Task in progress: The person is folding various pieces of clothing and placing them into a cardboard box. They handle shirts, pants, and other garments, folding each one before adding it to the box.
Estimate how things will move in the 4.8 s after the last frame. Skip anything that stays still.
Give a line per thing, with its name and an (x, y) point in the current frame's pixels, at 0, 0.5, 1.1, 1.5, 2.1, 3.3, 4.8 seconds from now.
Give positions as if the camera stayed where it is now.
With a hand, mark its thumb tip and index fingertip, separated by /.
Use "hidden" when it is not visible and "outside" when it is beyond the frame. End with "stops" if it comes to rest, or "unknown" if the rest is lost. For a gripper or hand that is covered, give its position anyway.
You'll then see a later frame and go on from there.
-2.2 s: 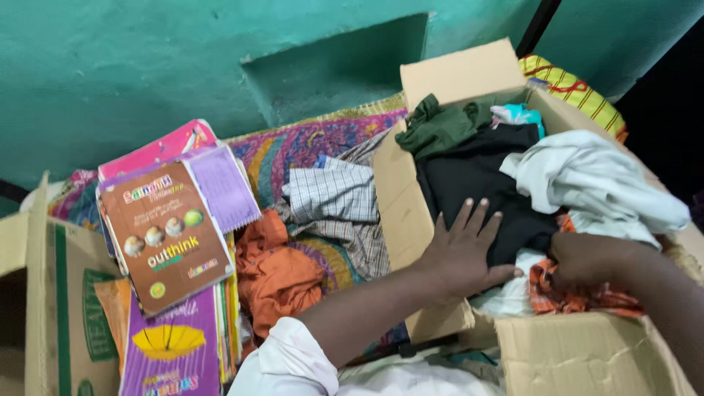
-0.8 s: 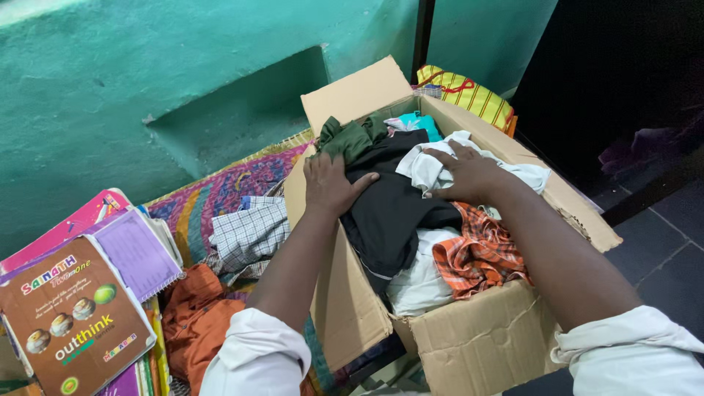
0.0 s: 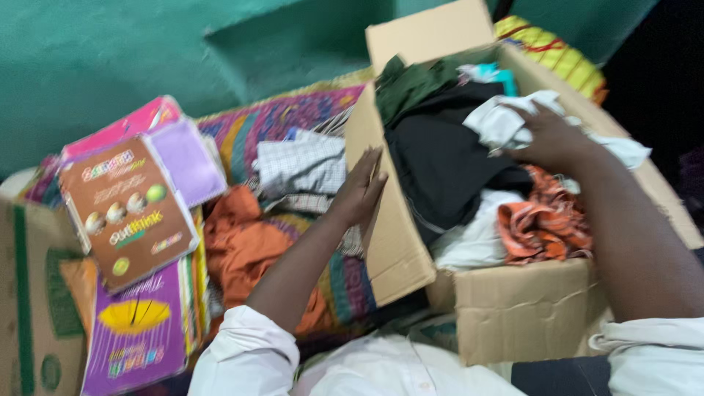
plain orange shirt: (248, 253) (248, 273) (251, 279) (227, 251) (253, 290) (259, 292) (233, 237)
left hand: (382, 179)/(374, 153) (285, 276)/(254, 243) (248, 224)/(244, 208) (189, 200)/(165, 182) (310, 256)/(282, 219) (243, 236)/(245, 205) (79, 99)/(88, 100)
right hand: (503, 159)/(501, 103) (494, 140)/(498, 102) (331, 271)/(313, 209) (329, 167)/(315, 146) (280, 141)/(280, 154) (320, 131)/(343, 161) (282, 64)/(314, 78)

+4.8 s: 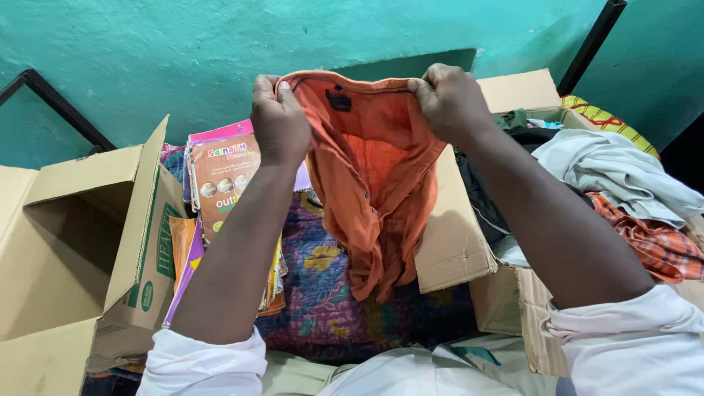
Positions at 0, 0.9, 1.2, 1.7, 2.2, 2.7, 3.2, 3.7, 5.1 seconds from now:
plain orange shirt: (368, 171) (378, 185) (375, 163) (378, 158) (398, 149) (397, 157) (405, 156) (394, 144) (391, 214)
left hand: (282, 82)/(284, 85) (377, 138)/(334, 84) (363, 150)/(336, 100) (312, 121)/(314, 130) (377, 220)/(372, 217) (378, 168)/(368, 145) (368, 170)/(373, 161) (401, 172)/(381, 154) (382, 184)/(395, 173)
right hand: (410, 79)/(426, 93) (368, 96)/(369, 97) (376, 61)/(374, 63) (438, 31)/(433, 30) (448, 12)/(444, 25) (422, 33)/(415, 37) (467, 32)/(467, 23) (427, 52)/(413, 36) (418, 121)/(416, 117)

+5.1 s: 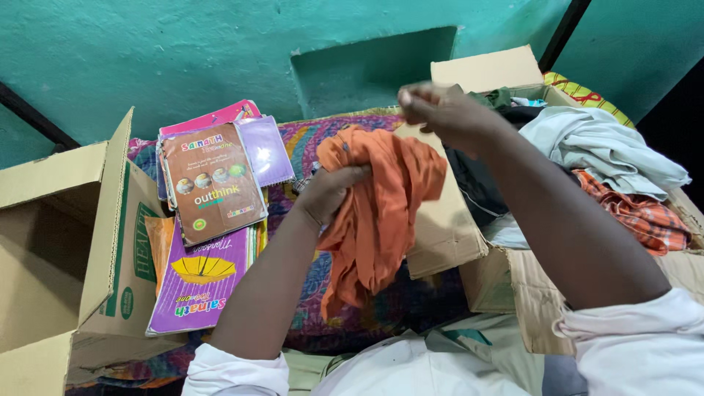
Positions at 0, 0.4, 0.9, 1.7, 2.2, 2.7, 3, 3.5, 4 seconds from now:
plain orange shirt: (376, 204) (366, 199) (388, 191) (330, 145) (360, 155) (372, 182) (351, 168) (372, 168) (367, 154)
left hand: (365, 173)/(378, 159) (359, 161)/(371, 146) (377, 202)/(369, 145) (320, 152)/(324, 141) (335, 160)/(348, 149) (359, 183)/(359, 170) (343, 172)/(347, 169) (357, 166)/(372, 159) (361, 160)/(350, 144)
right hand: (400, 102)/(398, 98) (384, 173)/(374, 152) (391, 146)/(384, 144) (367, 203)/(366, 163) (373, 192)/(365, 163) (368, 157)/(381, 128) (370, 182)/(383, 120) (376, 162)/(386, 143) (379, 172)/(383, 141)

